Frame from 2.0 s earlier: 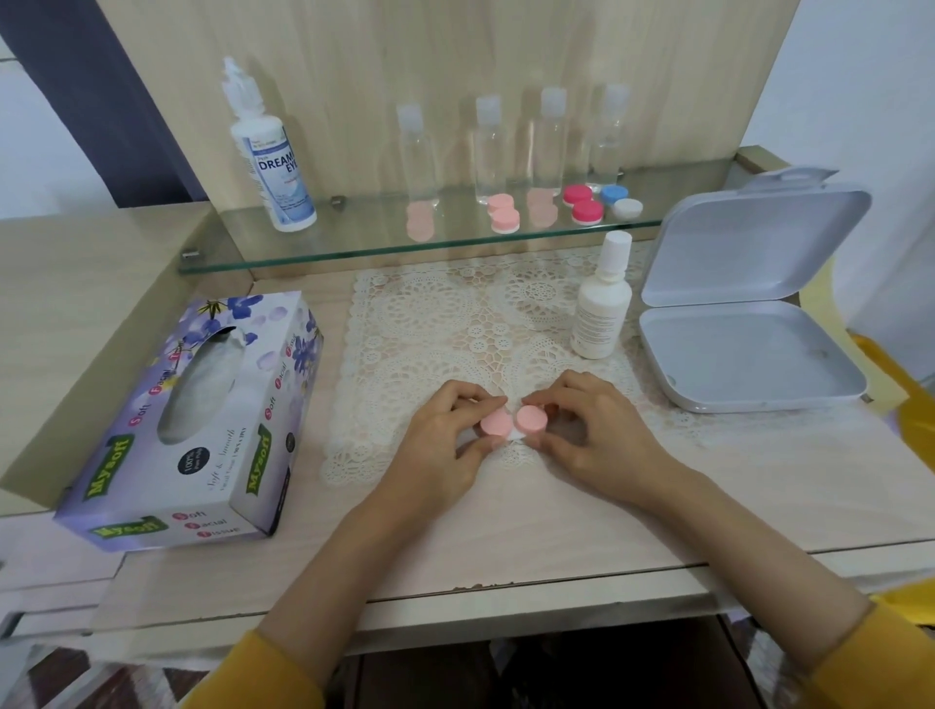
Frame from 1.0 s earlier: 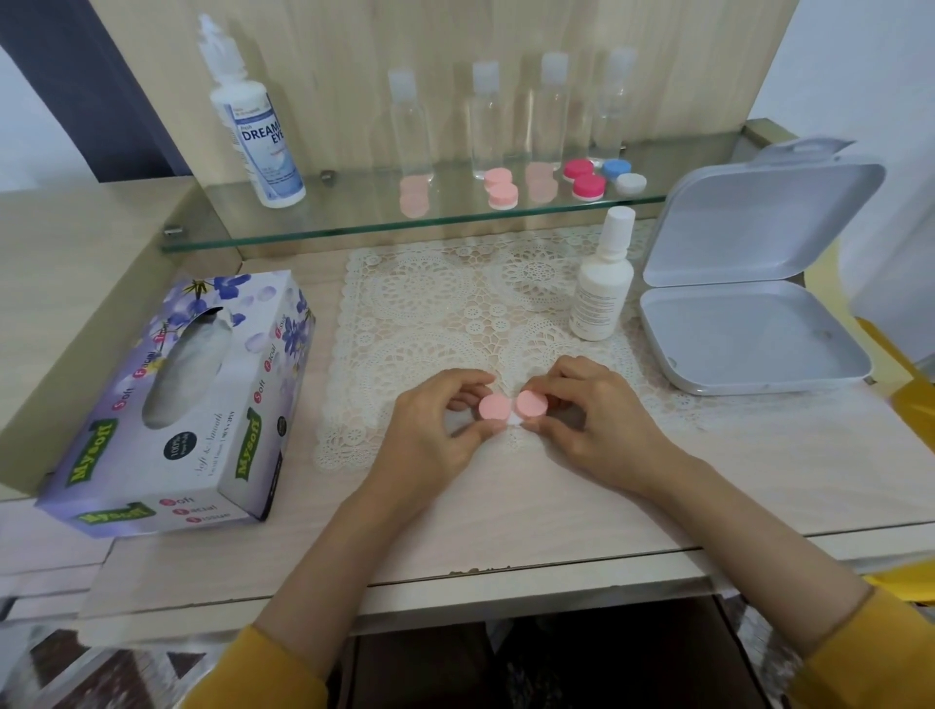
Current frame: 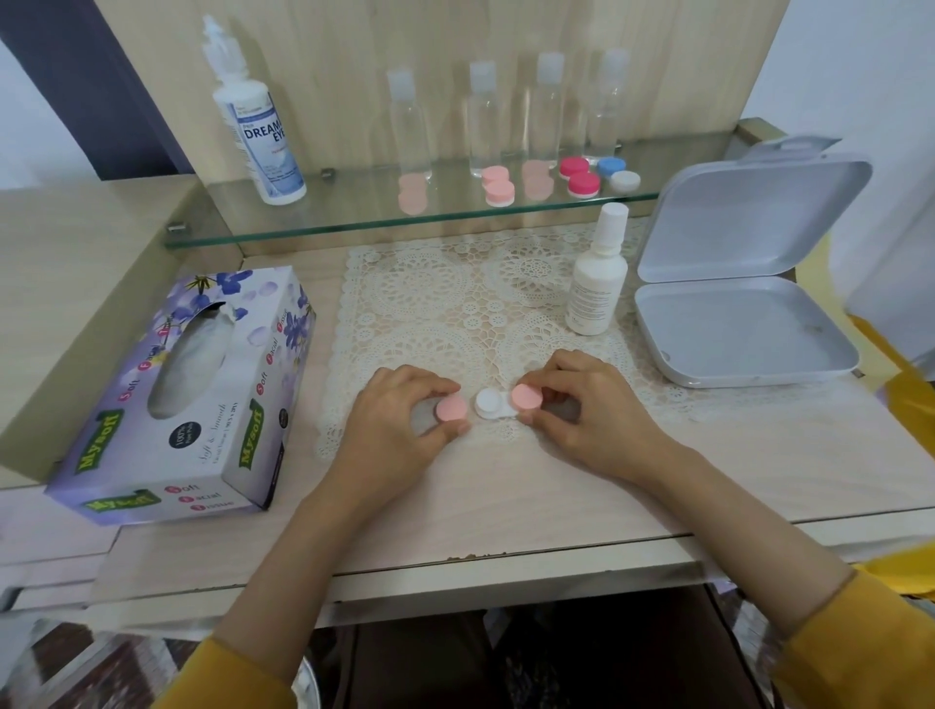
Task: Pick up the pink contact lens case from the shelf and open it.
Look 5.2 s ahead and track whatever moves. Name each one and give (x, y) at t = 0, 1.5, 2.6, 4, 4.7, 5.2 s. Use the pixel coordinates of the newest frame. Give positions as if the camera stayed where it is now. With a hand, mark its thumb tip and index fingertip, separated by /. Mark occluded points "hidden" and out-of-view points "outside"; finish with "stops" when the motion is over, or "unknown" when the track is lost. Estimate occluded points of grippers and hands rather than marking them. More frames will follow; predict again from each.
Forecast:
white contact lens case base: (507, 406) (504, 407) (501, 405) (504, 402) (537, 377) (704, 327)
pink lens case cap: (526, 396) (523, 400) (523, 399) (559, 401) stops
left hand: (474, 421)/(457, 388) (504, 411)/(497, 392) (507, 414)/(496, 391) (501, 412)/(495, 390) (505, 406)/(486, 355) (628, 409)/(607, 372)
right hand: (520, 412)/(513, 395) (511, 420)/(514, 381) (519, 409)/(490, 375) (513, 415)/(516, 383) (553, 392)/(552, 368) (719, 338)/(731, 322)

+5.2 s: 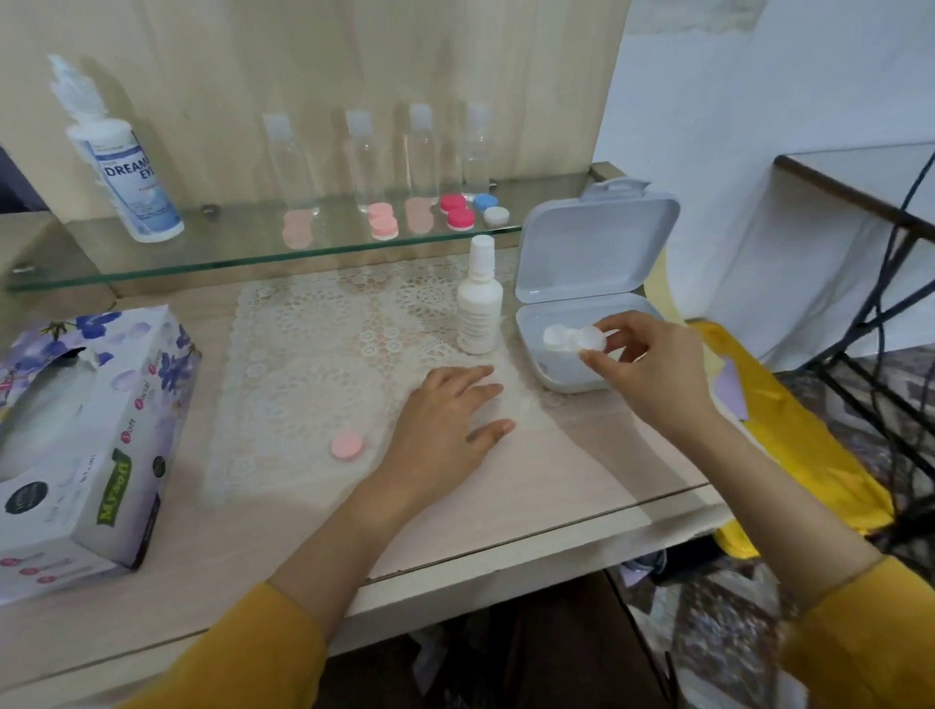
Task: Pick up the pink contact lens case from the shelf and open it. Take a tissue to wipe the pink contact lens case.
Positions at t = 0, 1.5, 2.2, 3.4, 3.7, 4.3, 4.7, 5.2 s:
white contact lens case base: (573, 339) (580, 330) (398, 426) (392, 433) stops
white tissue: (44, 417) (44, 417) (44, 417) (70, 399) (68, 420) (62, 419) (17, 366) (282, 398)
left hand: (514, 417)/(498, 386) (513, 415)/(509, 380) (323, 431)/(325, 402) (67, 371)/(78, 363) (68, 394)/(80, 367) (62, 401)/(61, 395) (13, 310)/outside (267, 357)/(258, 332)
right hand: (583, 348)/(590, 333) (593, 343)/(598, 321) (417, 426)/(404, 411) (253, 430)/(254, 392) (217, 446)/(218, 409) (218, 454)/(215, 411) (229, 425)/(227, 390) (281, 339)/(298, 305)

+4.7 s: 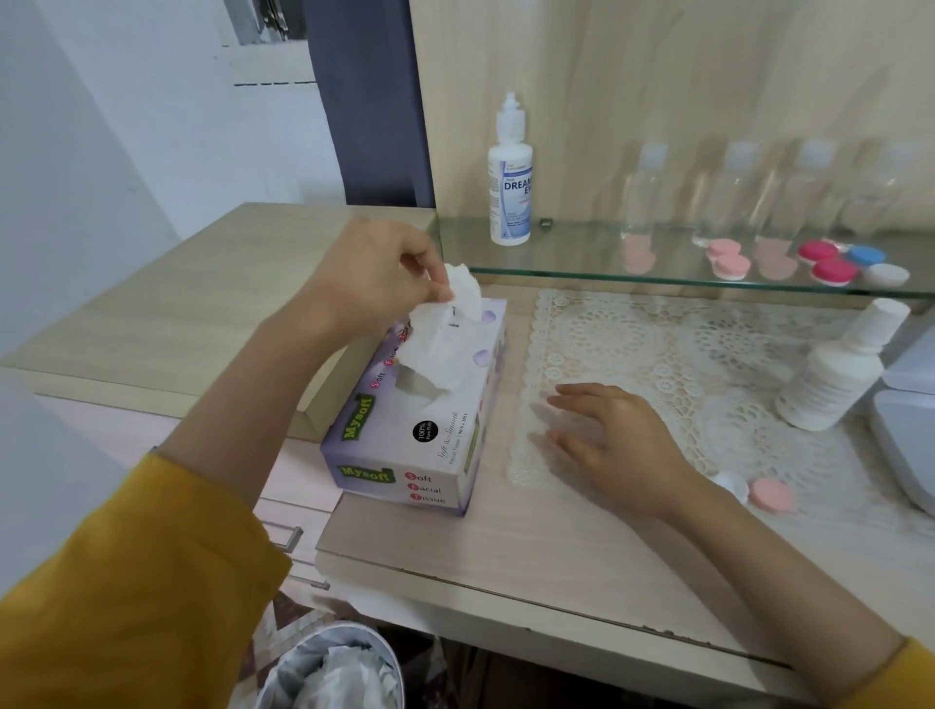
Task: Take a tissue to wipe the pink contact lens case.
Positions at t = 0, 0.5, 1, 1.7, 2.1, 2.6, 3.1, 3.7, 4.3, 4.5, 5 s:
white contact lens case base: (729, 487) (729, 487) (729, 487) (729, 487) (729, 487) (740, 490) stops
white tissue: (441, 330) (633, 420) (662, 456) (681, 445) (651, 476) (667, 493) (672, 494) (677, 477) stops
left hand: (451, 289)/(445, 286) (626, 377)/(633, 352) (662, 407)/(673, 406) (663, 428)/(656, 405) (662, 465)/(678, 444) (675, 473)/(704, 476) (709, 503)/(698, 484) (691, 482)/(689, 472) (689, 484)/(689, 476) stops
right hand: (545, 420)/(542, 387) (671, 369)/(676, 336) (691, 438)/(674, 444) (711, 448)/(745, 445) (726, 489)/(709, 437) (721, 494)/(716, 470) (724, 492)/(729, 495) (730, 492)/(741, 500) (735, 493)/(739, 499) (730, 494)/(734, 497) (735, 493)/(732, 492)

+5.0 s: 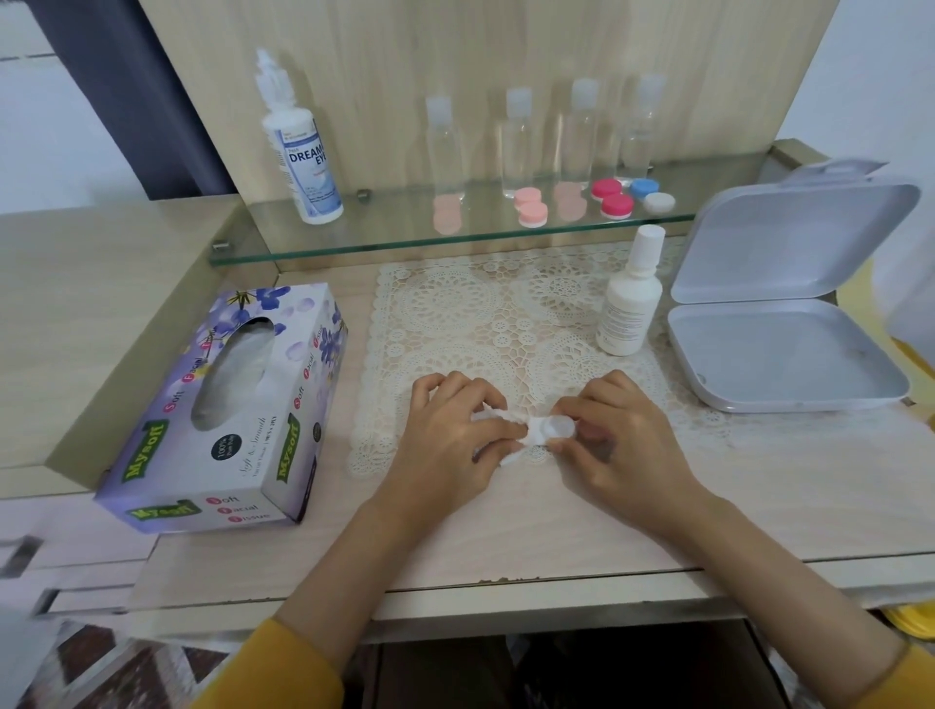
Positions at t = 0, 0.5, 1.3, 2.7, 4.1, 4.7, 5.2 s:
white contact lens case base: (548, 428) (545, 419) hidden (529, 433) (532, 444) stops
white tissue: (511, 431) (493, 422) (524, 438) (629, 389) (558, 436) (564, 436) (566, 430)
left hand: (521, 429)/(520, 428) (511, 412)/(509, 384) (531, 428)/(534, 405) (515, 445)/(518, 408) (524, 458)/(528, 428) (523, 461)/(526, 428) (527, 452)/(528, 421)
right hand: (554, 430)/(556, 429) (549, 428)/(548, 411) (542, 427)/(543, 418) (626, 398)/(637, 388) (557, 448)/(552, 440) (556, 445)/(553, 433) (561, 440)/(560, 434)

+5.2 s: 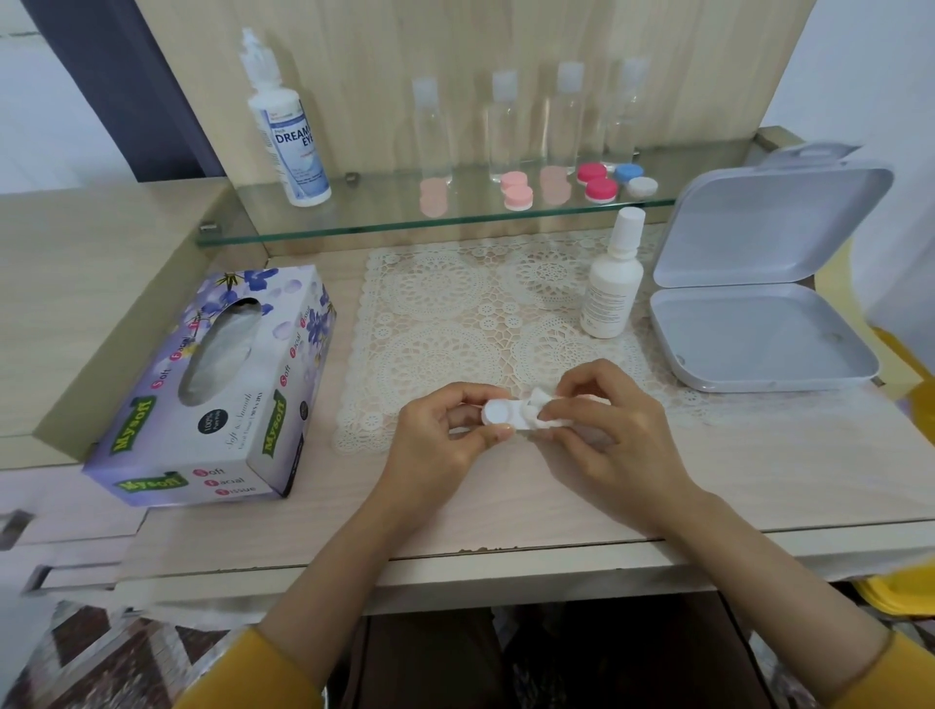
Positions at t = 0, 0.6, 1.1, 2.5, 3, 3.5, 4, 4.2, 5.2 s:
white contact lens case base: (510, 414) (510, 398) (506, 401) (528, 413) (533, 413) (531, 410) (522, 411) (520, 408) (483, 385)
white tissue: (546, 408) (537, 398) (527, 445) (495, 444) (491, 450) (492, 448) (481, 448) (487, 450) (575, 406)
left hand: (509, 429)/(509, 398) (505, 410)/(492, 387) (525, 426)/(504, 388) (505, 417)/(492, 398) (506, 420)/(512, 398) (504, 411)/(512, 391) (494, 414)/(502, 389) (505, 420)/(500, 391) (468, 390)/(466, 361)
right hand: (541, 418)/(541, 412) (528, 426)/(519, 422) (534, 414)/(521, 399) (548, 412)/(540, 406) (545, 409)/(540, 402) (543, 408)/(537, 398) (535, 406)/(528, 398) (528, 408)/(521, 398) (576, 390)/(592, 404)

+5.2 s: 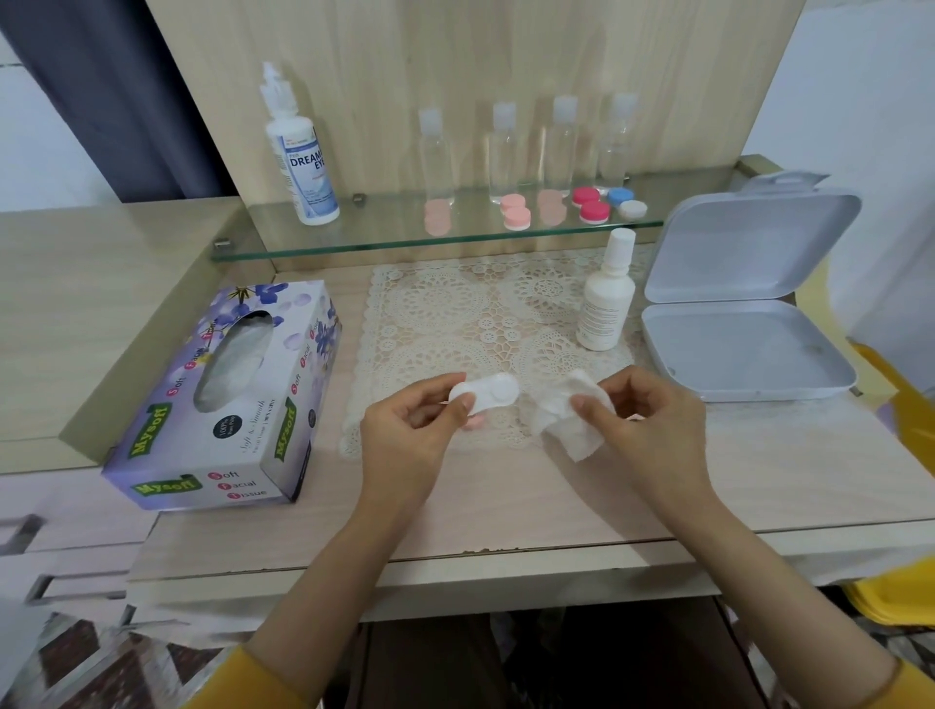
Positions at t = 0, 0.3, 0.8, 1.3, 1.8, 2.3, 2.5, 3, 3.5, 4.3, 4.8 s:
white contact lens case base: (485, 393) (510, 409) (523, 420) (513, 418) (512, 414) (524, 416) (522, 418) (520, 403) (509, 421) hidden hidden
white tissue: (573, 414) (551, 439) (564, 448) (545, 450) (539, 448) (561, 447) (557, 448) (580, 435) (559, 442) outside outside
left hand: (471, 398)/(469, 371) (502, 412)/(503, 388) (514, 420)/(520, 399) (505, 417)/(508, 398) (505, 416)/(511, 395) (506, 396)/(523, 422) (508, 399)/(522, 429) (511, 413)/(511, 390) (503, 428)/(490, 395) outside outside
right hand: (573, 398)/(589, 411) (533, 423)/(553, 432) (548, 410)/(554, 411) (533, 413)/(543, 406) (523, 417)/(544, 408) (556, 405)/(557, 405) (551, 421)/(550, 397) (577, 417)/(580, 410) (561, 411)/(550, 399) outside outside

